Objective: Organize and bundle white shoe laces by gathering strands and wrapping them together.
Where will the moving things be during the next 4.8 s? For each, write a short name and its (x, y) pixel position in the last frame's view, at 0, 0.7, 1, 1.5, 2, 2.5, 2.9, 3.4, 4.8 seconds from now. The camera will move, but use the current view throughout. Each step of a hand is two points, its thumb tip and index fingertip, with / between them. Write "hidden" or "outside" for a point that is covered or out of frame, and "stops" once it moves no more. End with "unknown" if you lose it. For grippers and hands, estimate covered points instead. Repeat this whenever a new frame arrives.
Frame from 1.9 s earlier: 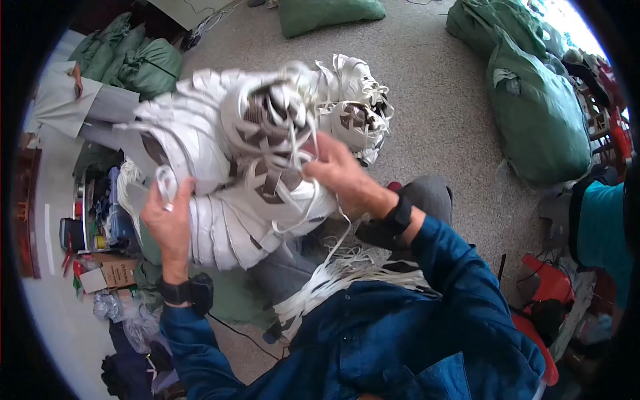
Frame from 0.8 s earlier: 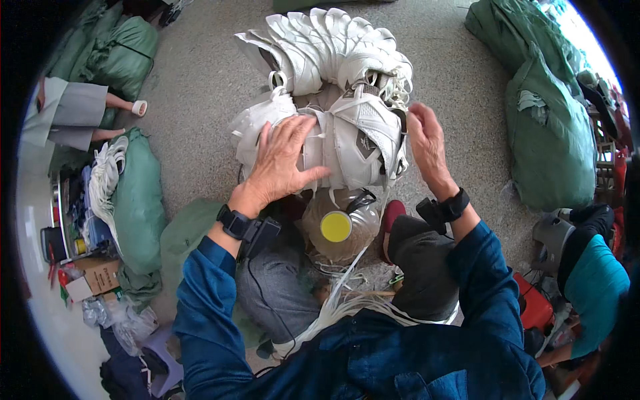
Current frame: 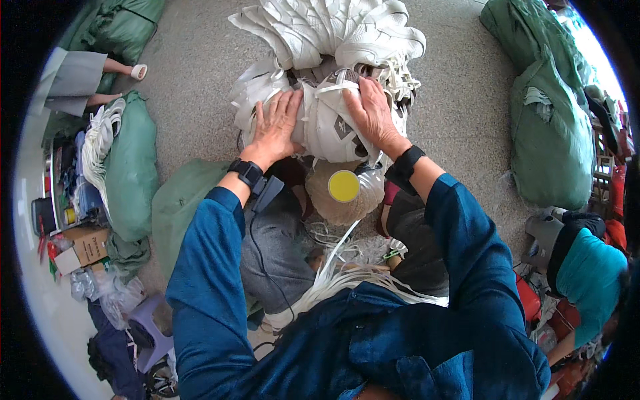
stack of white shoe uppers: (318, 115) (317, 116) (319, 114) (316, 106) (321, 105) (317, 107) (314, 109) (324, 101) (309, 126)
left hand: (299, 147)/(300, 91) (296, 140)/(294, 89) (294, 140)/(286, 85) (290, 129)/(287, 79) (299, 131)/(286, 76) unknown
right hand: (343, 94)/(356, 79) (371, 109)/(379, 86) (380, 165)/(376, 157) (380, 194)/(374, 183) (344, 148)/(338, 142) (340, 151)/(331, 140) (342, 158)/(345, 162) (371, 160)/(373, 163) (377, 131)/(386, 111)

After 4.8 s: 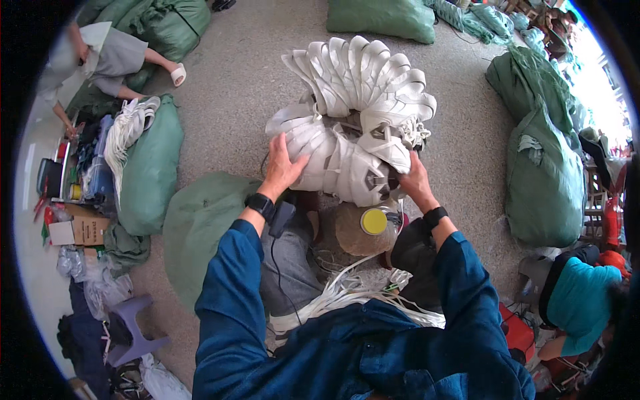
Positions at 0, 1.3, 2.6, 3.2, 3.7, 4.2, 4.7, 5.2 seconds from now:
bundle of white shoelaces: hidden (340, 307) (335, 308) (358, 292) (369, 293) (413, 294) (413, 312) (447, 357)
single white shoelace: hidden hidden hidden hidden hidden (458, 246) (462, 231) (509, 273)
left hand: (307, 156)/(285, 131) (302, 299)/(301, 286) (330, 309)/(332, 286) (352, 322)/(360, 317) (362, 317)/(372, 303) (377, 325)/(374, 321) (378, 359)/(380, 354) (382, 382)/(394, 371)
right hand: (392, 166)/(401, 152) (391, 294)/(388, 286) (340, 298)/(344, 300) (385, 291)/(381, 286) (388, 302)/(384, 291) (458, 291)/(450, 287) (470, 281)/(473, 278) (535, 309)/(546, 307)

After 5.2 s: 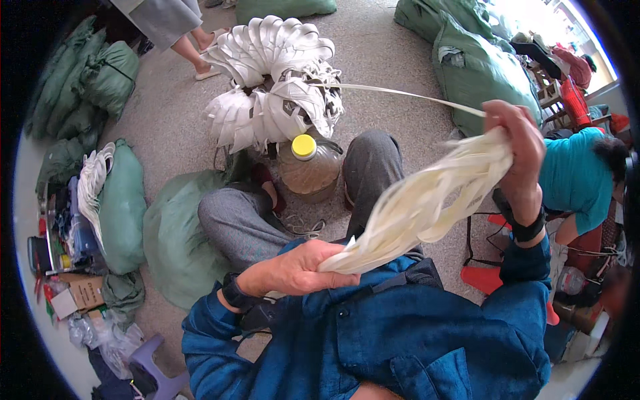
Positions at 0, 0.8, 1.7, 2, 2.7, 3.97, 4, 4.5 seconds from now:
bundle of white shoelaces: (410, 210) (367, 244) (353, 231) (311, 172) (324, 149) (302, 187) (302, 187) (299, 197)
single white shoelace: (420, 97) hidden (316, 116) (344, 84) (472, 84) hidden hidden (385, 164)
left hand: (358, 281)/(369, 267) (360, 274)/(368, 262) (343, 253)/(349, 239) (280, 171)/(279, 168) (298, 130)/(298, 128) (305, 197)/(309, 188) (307, 198)/(310, 189) (289, 208)/(294, 200)
right hand: (482, 123)/(490, 109) (335, 112)/(338, 111) (326, 31)/(326, 37) (354, 70)/(351, 74) (542, 90)/(530, 85) (333, 184)/(329, 176) (331, 184)/(327, 175) (446, 157)/(448, 158)

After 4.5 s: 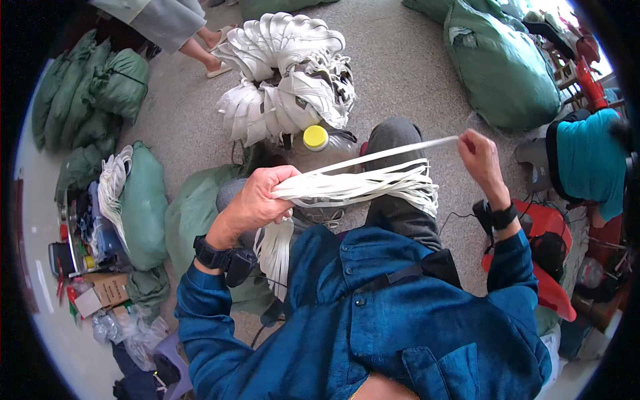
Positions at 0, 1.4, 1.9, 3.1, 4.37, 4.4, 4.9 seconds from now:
bundle of white shoelaces: (310, 188) (259, 145) (229, 142) (277, 169) (269, 174) (269, 174) (292, 168)
single white shoelace: (400, 151) (399, 139) (399, 143) (408, 182) (367, 161) (368, 161) (395, 157)
left hand: (300, 200)/(305, 191) (234, 144)/(235, 160) (207, 142)/(209, 150) (288, 177)/(289, 168) (270, 182)/(273, 175) (269, 182)/(273, 175) (289, 176)/(285, 170)
right hand: (462, 143)/(464, 143) (464, 150)/(460, 157) (482, 154)/(489, 167) (306, 178)/(305, 172) (458, 140)/(452, 136) (446, 140)/(440, 135) (347, 159)/(343, 159)

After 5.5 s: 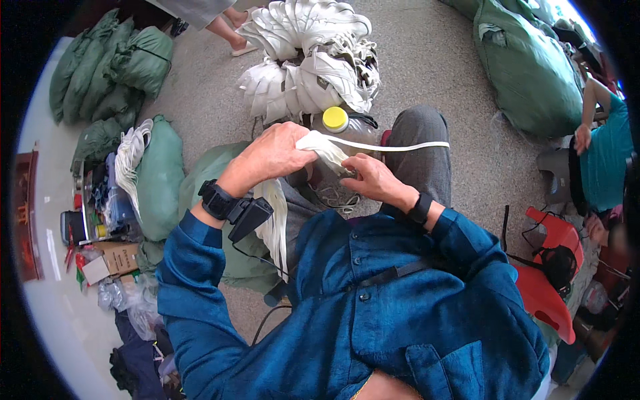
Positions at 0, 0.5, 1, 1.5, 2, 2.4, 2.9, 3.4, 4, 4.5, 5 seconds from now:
bundle of white shoelaces: (312, 145) (308, 142) (306, 149) (290, 148) (301, 152) (292, 157) (264, 165) (304, 158) (308, 168) (264, 174) (284, 174)
single white shoelace: (390, 148) (385, 148) (385, 146) (385, 140) (402, 146) (363, 164) (493, 79) (429, 141) (390, 157) (406, 158) (378, 203)
left hand: (314, 151)/(311, 148) (309, 150)/(307, 146) (321, 164)/(323, 164) (302, 158)/(302, 165) (313, 168)/(315, 166) (283, 163)/(278, 157) (267, 158)/(268, 158) (318, 128)/(330, 134) (325, 140)/(331, 148) (267, 161)/(267, 169) (288, 139)/(300, 152)
right hand: (345, 181)/(346, 168) (346, 166)/(347, 169) (356, 159)/(355, 162) (364, 159)/(367, 163) (346, 145)/(342, 129) (392, 172)/(388, 174) (603, 92)/(598, 79) (361, 164)/(365, 159) (382, 185)/(379, 184) (467, 161)/(464, 167) (396, 211)/(392, 211)

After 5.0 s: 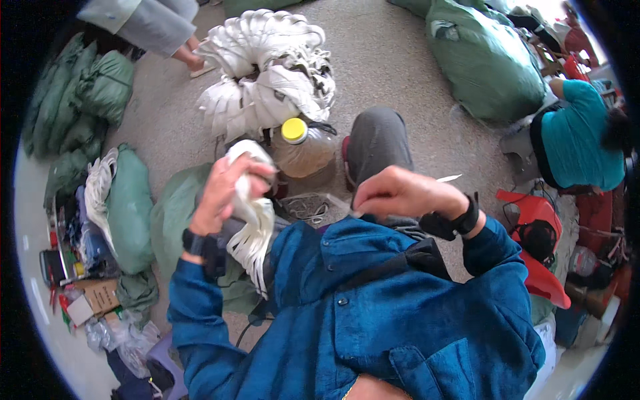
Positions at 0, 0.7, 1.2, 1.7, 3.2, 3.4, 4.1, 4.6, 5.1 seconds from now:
bundle of white shoelaces: (250, 190) (276, 178) (259, 190) (282, 205) (279, 189) (300, 203) (280, 196) (280, 190) (278, 198)
single white shoelace: (345, 206) (340, 159) (335, 150) (287, 135) (312, 230) (299, 165) (294, 175) (302, 174) (307, 173)
left hand: (250, 155)/(263, 167) (291, 183)/(290, 197) (270, 204)/(269, 206) (267, 206)/(265, 205) (274, 194)/(275, 188) (294, 207)/(298, 199) (283, 169)/(292, 173) stops
right hand: (364, 211)/(360, 212) (356, 151)/(352, 149) (391, 127)/(385, 139) (321, 52)/(306, 62) (303, 187)/(305, 192) (299, 143)/(304, 146) (298, 189)/(290, 172) (322, 176)/(320, 176) (319, 178)/(315, 180)

